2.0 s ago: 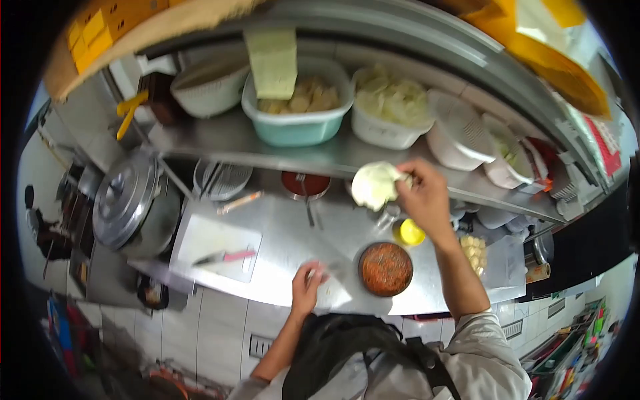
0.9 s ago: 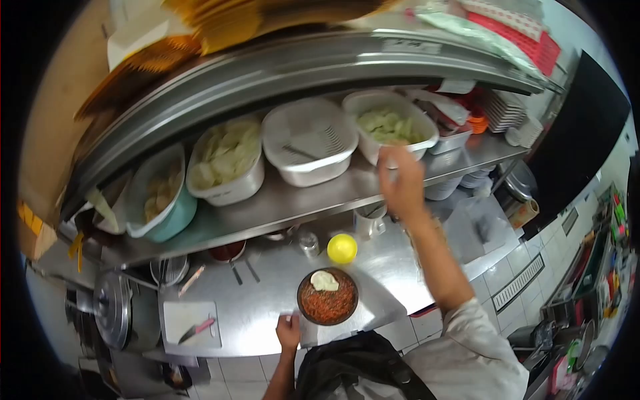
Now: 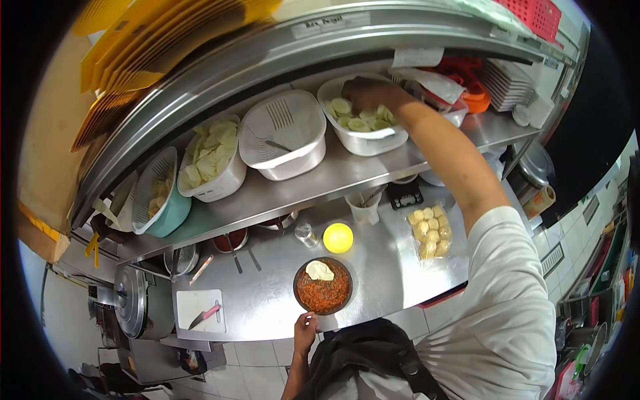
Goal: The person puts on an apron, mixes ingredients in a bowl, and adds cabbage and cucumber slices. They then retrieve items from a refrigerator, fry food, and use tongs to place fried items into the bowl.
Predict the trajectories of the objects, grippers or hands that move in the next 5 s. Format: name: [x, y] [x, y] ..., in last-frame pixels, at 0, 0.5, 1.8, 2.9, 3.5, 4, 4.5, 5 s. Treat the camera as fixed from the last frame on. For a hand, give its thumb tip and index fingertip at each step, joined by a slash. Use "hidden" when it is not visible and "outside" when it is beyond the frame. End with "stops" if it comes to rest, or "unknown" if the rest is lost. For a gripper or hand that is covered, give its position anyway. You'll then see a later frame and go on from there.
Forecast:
pale cabbage leaf: [319, 270] [319, 270] [313, 270] hidden hidden hidden [316, 283] [316, 283]
cucumber slices: hidden [350, 156] [304, 269] hidden hidden hidden hidden hidden
left hand: [314, 317]/[314, 315] [302, 299]/[301, 292] [304, 273]/[300, 266] [473, 317]/[470, 318] [526, 397]/[523, 397] outside outside outside
right hand: [358, 113]/[351, 100] [373, 170]/[361, 154] [320, 272]/[317, 265] [468, 382]/[461, 378] outside outside outside outside

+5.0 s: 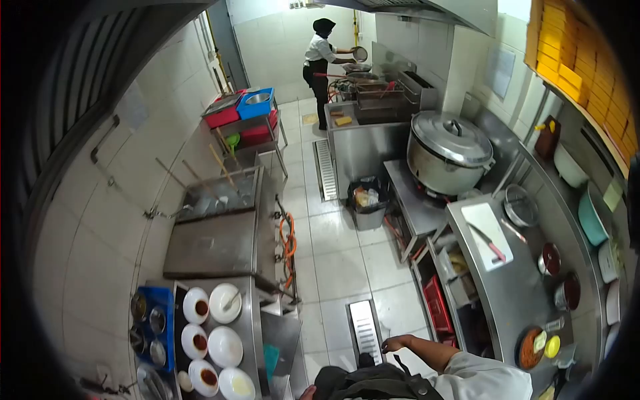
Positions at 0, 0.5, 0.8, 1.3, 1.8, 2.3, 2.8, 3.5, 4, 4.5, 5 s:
red-handled metal tongs: hidden [384, 87] [384, 87] [383, 85] [396, 109] [396, 111] [395, 114] [390, 111] [393, 111] [391, 112] [379, 115]
small fried wonton piece: hidden hidden hidden [388, 99] [389, 104] [384, 106] [385, 108] [374, 102] [376, 101] [371, 99] [367, 91]
left hand: [315, 377]/[320, 377] [305, 270]/[307, 273] [295, 219]/[296, 223] [299, 190]/[299, 193] [303, 171]/[303, 175] [294, 189]/[294, 192] [297, 174]/[296, 175] [298, 168]/[298, 171] stops
right hand: [383, 355]/[382, 350] [366, 247]/[360, 249] [384, 102]/[386, 97] [389, 88]/[390, 87] [401, 108]/[403, 110] [401, 110]/[406, 110] [398, 114]/[404, 115] [397, 111]/[398, 112] [399, 111]/[400, 112] [397, 112]/[399, 112] [386, 113]/[385, 114]

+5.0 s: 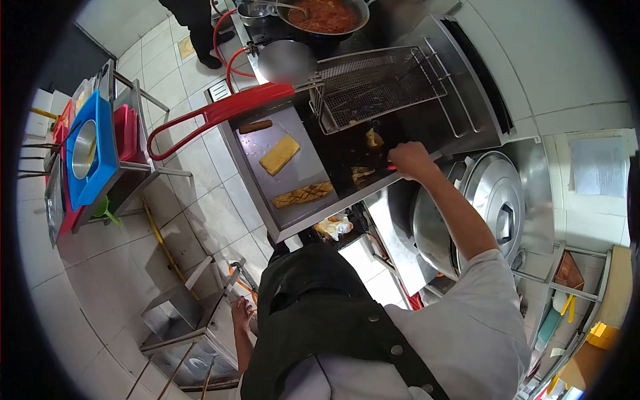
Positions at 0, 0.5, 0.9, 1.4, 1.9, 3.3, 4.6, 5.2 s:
red-handled metal tongs: [384, 169] [382, 143] [380, 143] [381, 128] [369, 141] [407, 148] [372, 121] [372, 161]
small fried wonton piece: [361, 174] [343, 142] [338, 146] [347, 121] hidden [365, 124] [363, 107] [344, 142]
right hand: [401, 165]/[398, 162] [412, 149]/[404, 140] [398, 149]/[394, 142] [395, 139]/[396, 130] [384, 151]/[387, 143] [425, 152]/[425, 149] [376, 125]/[376, 122] [389, 177]/[390, 169]

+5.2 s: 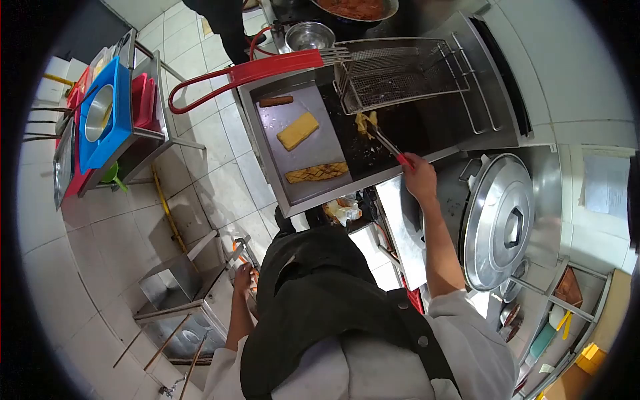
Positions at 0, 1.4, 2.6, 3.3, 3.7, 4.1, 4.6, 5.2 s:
red-handled metal tongs: [390, 146] [418, 87] hidden hidden hidden hidden hidden hidden
small fried wonton piece: [366, 122] [396, 133] stops
yellow folded wonton: hidden hidden hidden [98, 56] [125, 50] [164, 58] [209, 149] [242, 199]
left hand: [249, 264]/[252, 265] [229, 204]/[226, 201] [44, 136]/[41, 137] [93, 77]/[94, 77] [100, 67]/[97, 73] [97, 64]/[96, 67] [91, 51]/[94, 51] [102, 64]/[105, 64]
right hand: [406, 163]/[407, 156] [445, 100]/[445, 83] [97, 65]/[94, 68] [93, 47]/[94, 44] [118, 43]/[120, 39] [159, 49]/[161, 44] [207, 128]/[205, 132] [236, 183]/[242, 185]

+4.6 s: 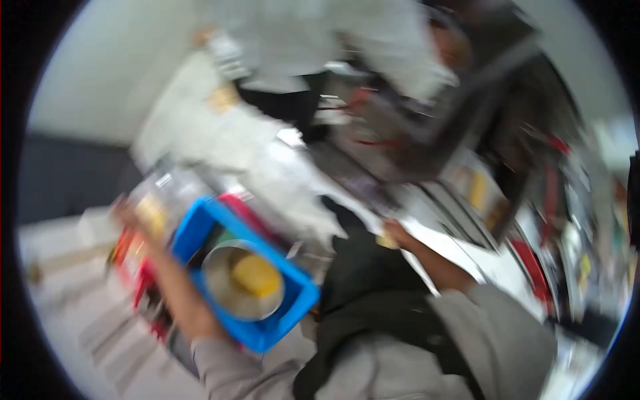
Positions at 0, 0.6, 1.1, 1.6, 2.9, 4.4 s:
red-handled metal tongs: hidden hidden [551, 142] [551, 142] [551, 142] [577, 168]
yellow folded wonton: [387, 240] [434, 262] [409, 268] [548, 229] [519, 171] [513, 170]
left hand: [124, 205]/[128, 202] [151, 209]/[155, 207] [143, 216]/[144, 217] [158, 218]/[157, 197] [511, 213]/[509, 200] [397, 256]/[393, 252]
right hand: [380, 223]/[380, 228] [430, 253]/[431, 252] [412, 268]/[412, 264] [545, 234]/[547, 234] [527, 178]/[528, 171] [584, 194]/[584, 187]

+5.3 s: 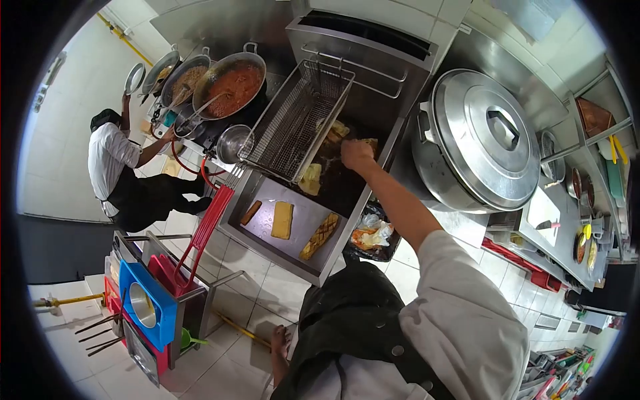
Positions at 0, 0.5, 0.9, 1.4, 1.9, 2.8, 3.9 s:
red-handled metal tongs: [338, 138] [341, 145] [348, 152] [390, 128] [370, 125] [376, 142] [336, 187]
small fried wonton piece: [371, 146] [371, 146] [371, 146] [371, 146] [367, 149] [357, 171] [322, 197]
left hand: [284, 328]/[283, 326] [286, 329]/[285, 325] [281, 322]/[280, 318] [290, 316]/[289, 313] [293, 320]/[292, 316] [288, 329]/[289, 327] [293, 336]/[293, 333]
right hand: [347, 154]/[349, 151] [349, 154]/[352, 152] [360, 159]/[362, 158] [422, 158]/[420, 151] [375, 121]/[381, 112] [384, 133]/[392, 131] [345, 182]/[355, 179]

